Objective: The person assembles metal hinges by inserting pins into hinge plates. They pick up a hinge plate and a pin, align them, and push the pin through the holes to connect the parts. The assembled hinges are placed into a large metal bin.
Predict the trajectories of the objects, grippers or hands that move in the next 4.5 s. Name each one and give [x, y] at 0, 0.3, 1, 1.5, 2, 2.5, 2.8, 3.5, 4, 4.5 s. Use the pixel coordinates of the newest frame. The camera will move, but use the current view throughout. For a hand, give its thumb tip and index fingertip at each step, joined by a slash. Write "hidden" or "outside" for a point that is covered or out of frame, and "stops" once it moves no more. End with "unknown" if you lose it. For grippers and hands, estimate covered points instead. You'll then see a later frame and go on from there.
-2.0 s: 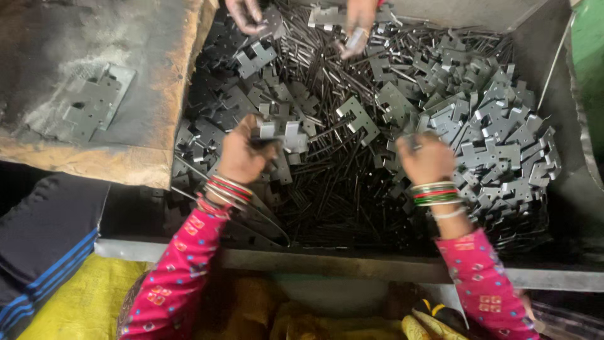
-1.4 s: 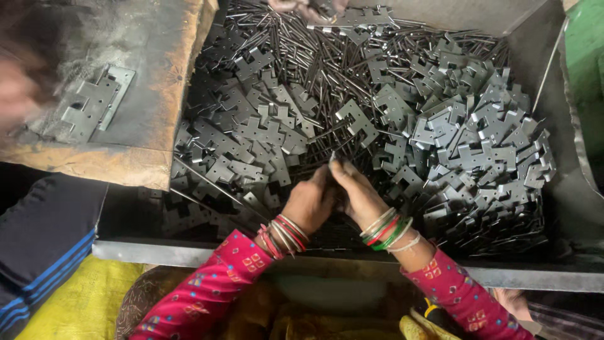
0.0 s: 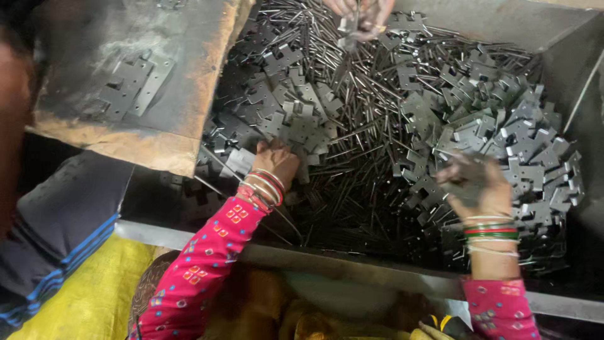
notched steel hinge plate: [294, 156] [306, 158] [310, 138] [337, 163] [96, 45] [123, 91] [123, 91] [123, 91] hidden hidden
notched steel hinge plate: [466, 177] [394, 150] [451, 142] [365, 172] [102, 34] [150, 87] [150, 87] [150, 87] [150, 87] hidden
notched steel hinge plate: hidden hidden hidden hidden hidden hidden [278, 186] [303, 163] [310, 154] [318, 145]
notched steel hinge plate: hidden hidden hidden hidden [424, 138] [401, 155] [479, 154] [391, 146] [434, 171] [318, 139]
left hand: [286, 170]/[290, 166] [309, 149]/[307, 137] [307, 140]/[308, 135] [337, 175]/[340, 151] [95, 64]/[89, 50] [259, 155]/[254, 152] [279, 186]/[280, 176] [300, 151]/[295, 146] [304, 149]/[310, 142] [296, 161]/[301, 137]
right hand: [493, 156]/[471, 156] [388, 163]/[395, 155] [442, 140]/[440, 137] [362, 175]/[361, 165] [407, 162]/[418, 149] [426, 163]/[426, 158] [503, 154]/[491, 149] [380, 149]/[391, 145] [429, 146]/[421, 147] [380, 187]/[387, 173]

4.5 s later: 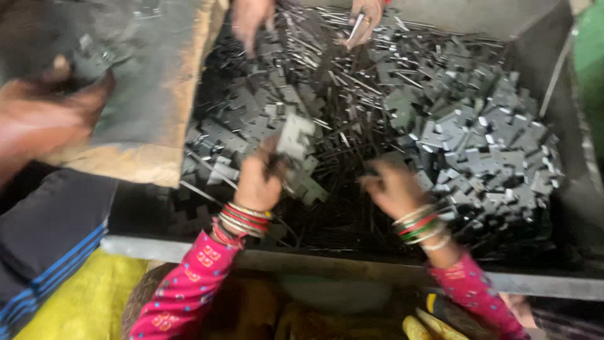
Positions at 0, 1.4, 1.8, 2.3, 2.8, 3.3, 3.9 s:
notched steel hinge plate: [294, 142] [101, 94] [101, 94] [101, 94] hidden hidden hidden
notched steel hinge plate: [300, 137] [125, 86] [125, 86] [125, 86] hidden hidden hidden
notched steel hinge plate: hidden [321, 174] [280, 126] [327, 175] [142, 68] [94, 98] [94, 98]
notched steel hinge plate: hidden [369, 142] [421, 132] [337, 167] [147, 59] [119, 100] [119, 100]
notched steel hinge plate: hidden hidden hidden hidden hidden [273, 155] [306, 165]
notched steel hinge plate: hidden hidden hidden hidden hidden [406, 148] [450, 157]
left hand: [282, 162]/[286, 137] [316, 183]/[315, 175] [246, 123]/[266, 120] [331, 188]/[329, 161] [144, 108]/[127, 71] [270, 168]/[276, 150] [298, 158]/[306, 149]
right hand: [368, 181]/[374, 167] [373, 154]/[376, 143] [401, 136]/[403, 131] [337, 172]/[329, 167] [379, 168]/[393, 159] [389, 161]/[400, 157] [446, 149]/[435, 142]

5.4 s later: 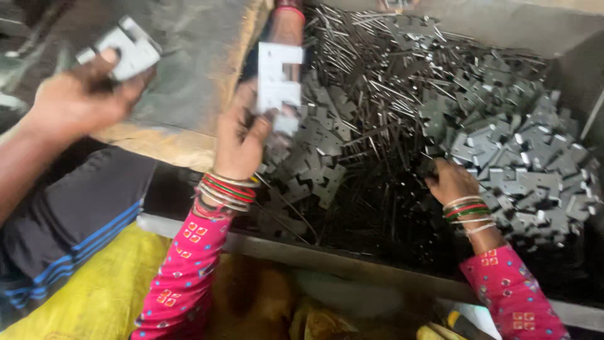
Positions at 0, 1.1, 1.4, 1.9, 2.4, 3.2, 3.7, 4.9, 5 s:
notched steel hinge plate: hidden hidden [344, 178] [368, 167] [377, 177] [151, 86] stops
notched steel hinge plate: [431, 165] [483, 155] [514, 175] [415, 133] [382, 169] [173, 87] stops
notched steel hinge plate: hidden hidden hidden hidden hidden hidden [305, 131] [323, 151] [265, 96]
notched steel hinge plate: hidden hidden hidden hidden hidden [426, 153] [453, 159] [331, 143] [274, 91]
left hand: [265, 119]/[268, 90] [327, 182]/[330, 173] [327, 175]/[329, 161] [335, 165]/[335, 166] [361, 193]/[357, 169] [247, 119]/[243, 103] [305, 150]/[310, 140] [308, 149]/[313, 141] [243, 113]/[242, 98]
right hand: [424, 179]/[434, 170] [516, 162]/[507, 165] [541, 157]/[504, 149] [404, 135]/[411, 136] [381, 174]/[372, 163] [415, 158]/[427, 153] [460, 136]/[446, 138] [360, 181]/[362, 161] [364, 183]/[368, 159]

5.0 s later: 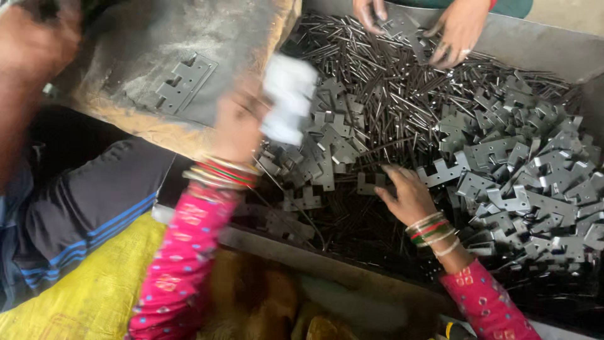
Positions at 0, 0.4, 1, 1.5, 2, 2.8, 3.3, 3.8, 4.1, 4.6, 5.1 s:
notched steel hinge plate: [286, 99] [162, 64] [184, 86] [184, 86] [184, 86] hidden hidden hidden hidden hidden hidden
notched steel hinge plate: [295, 94] [258, 90] [199, 84] [199, 84] [199, 84] hidden hidden hidden hidden hidden hidden
notched steel hinge plate: hidden hidden [301, 145] [320, 157] [356, 158] [354, 150] [206, 72] [179, 85] hidden hidden hidden
notched steel hinge plate: [375, 183] [380, 183] [457, 175] [369, 177] [414, 184] [367, 145] [282, 115] [201, 86] hidden hidden hidden
notched steel hinge plate: hidden hidden hidden hidden hidden hidden hidden [341, 148] [344, 163] [319, 143] [360, 189]
notched steel hinge plate: hidden hidden hidden hidden hidden [456, 161] [446, 177] [479, 173] [411, 168] [476, 164] [368, 180]
left hand: [264, 113]/[264, 99] [176, 64]/[159, 39] [300, 156]/[300, 149] [327, 165]/[330, 156] [353, 176]/[357, 153] [333, 167]/[346, 141] [228, 94]/[211, 66] [332, 182]/[340, 171] [345, 166]/[340, 155] [322, 137]/[318, 139] [366, 205]/[364, 178]
right hand: [376, 193]/[382, 169] [385, 198]/[384, 178] [453, 166]/[435, 159] [375, 188]/[376, 174] [407, 173]/[397, 169] [446, 166]/[450, 158] [451, 173]/[445, 166] [467, 166]/[466, 164] [409, 175]/[421, 175] [462, 163]/[462, 158] [370, 198]/[368, 182]

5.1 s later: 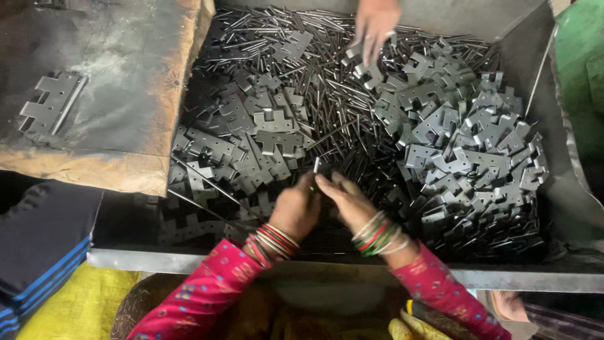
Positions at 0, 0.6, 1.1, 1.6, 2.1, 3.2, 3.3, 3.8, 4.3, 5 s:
notched steel hinge plate: [312, 181] [134, 79] [88, 110] [88, 110] [88, 110] hidden hidden hidden hidden hidden
notched steel hinge plate: [319, 170] [144, 69] [113, 103] [113, 103] [113, 103] hidden hidden hidden hidden hidden
notched steel hinge plate: hidden hidden [269, 156] [277, 160] [288, 181] [271, 132] [233, 109] [86, 113] stops
notched steel hinge plate: hidden [406, 144] [431, 118] [343, 167] [327, 172] [278, 124] [242, 101] [109, 111] stops
notched steel hinge plate: hidden hidden hidden hidden hidden hidden hidden hidden [279, 149] [257, 137]
notched steel hinge plate: hidden hidden hidden hidden hidden [369, 162] [362, 161] [357, 152] [386, 153] [396, 162]
left hand: [321, 196]/[314, 169] [137, 110]/[123, 76] [258, 166]/[260, 161] [270, 167]/[274, 151] [294, 176]/[289, 165] [260, 160]/[261, 134] [219, 141]/[215, 109] [209, 137]/[200, 117] [284, 173]/[290, 162] [251, 130]/[259, 130]
right hand: [322, 188]/[319, 173] [396, 160]/[413, 146] [447, 145]/[447, 130] [343, 172]/[345, 165] [331, 181]/[331, 168] [364, 179]/[366, 165] [365, 170]/[368, 162] [378, 164]/[373, 147] [368, 160]/[367, 155] [385, 147]/[376, 143]

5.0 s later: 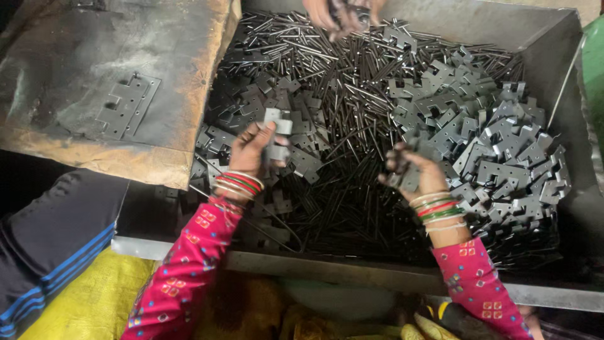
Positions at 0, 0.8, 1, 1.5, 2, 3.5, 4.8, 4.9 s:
notched steel hinge plate: [277, 135] [317, 153] [228, 93] [124, 105] [124, 105] hidden hidden hidden
notched steel hinge plate: [413, 165] [328, 146] [237, 85] [143, 101] [143, 101] hidden hidden hidden
notched steel hinge plate: hidden hidden hidden hidden [299, 149] [284, 127] hidden hidden
notched steel hinge plate: hidden hidden [419, 169] [440, 129] [382, 160] [290, 118] hidden hidden
notched steel hinge plate: hidden hidden hidden hidden hidden [450, 140] [400, 152] [374, 142]
left hand: [272, 128]/[279, 128] [299, 175]/[306, 150] [209, 122]/[215, 93] [259, 153]/[259, 138] [294, 162]/[303, 145] [272, 153]/[274, 126] [312, 164]/[310, 156] [306, 154]/[305, 146]
right hand: [403, 149]/[395, 146] [404, 186]/[411, 171] [414, 177]/[423, 167] [457, 161]/[458, 143] [373, 167]/[371, 158] [439, 158]/[459, 141] [390, 142]/[393, 147] [362, 147]/[377, 148]

